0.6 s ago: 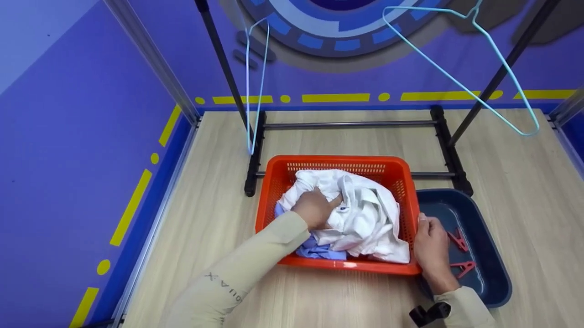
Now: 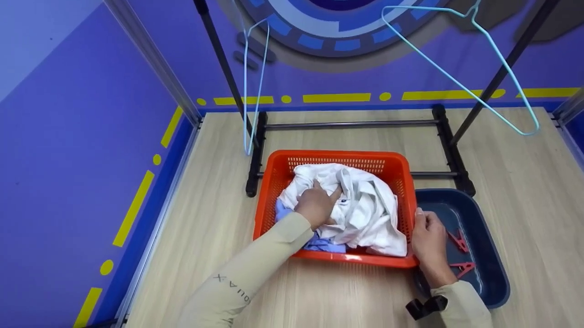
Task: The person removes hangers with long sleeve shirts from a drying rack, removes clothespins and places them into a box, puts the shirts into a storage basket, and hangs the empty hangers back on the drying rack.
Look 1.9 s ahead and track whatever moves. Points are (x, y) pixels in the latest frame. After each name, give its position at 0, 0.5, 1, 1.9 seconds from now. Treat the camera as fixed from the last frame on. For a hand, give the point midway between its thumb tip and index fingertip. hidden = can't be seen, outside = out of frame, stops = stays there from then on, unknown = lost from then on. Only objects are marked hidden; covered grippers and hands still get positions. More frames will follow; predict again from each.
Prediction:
dark blue clothespin box: (460, 246) (460, 246) (457, 245) (448, 217)
right hand: (419, 214) (509, 249) (499, 276) (489, 248)

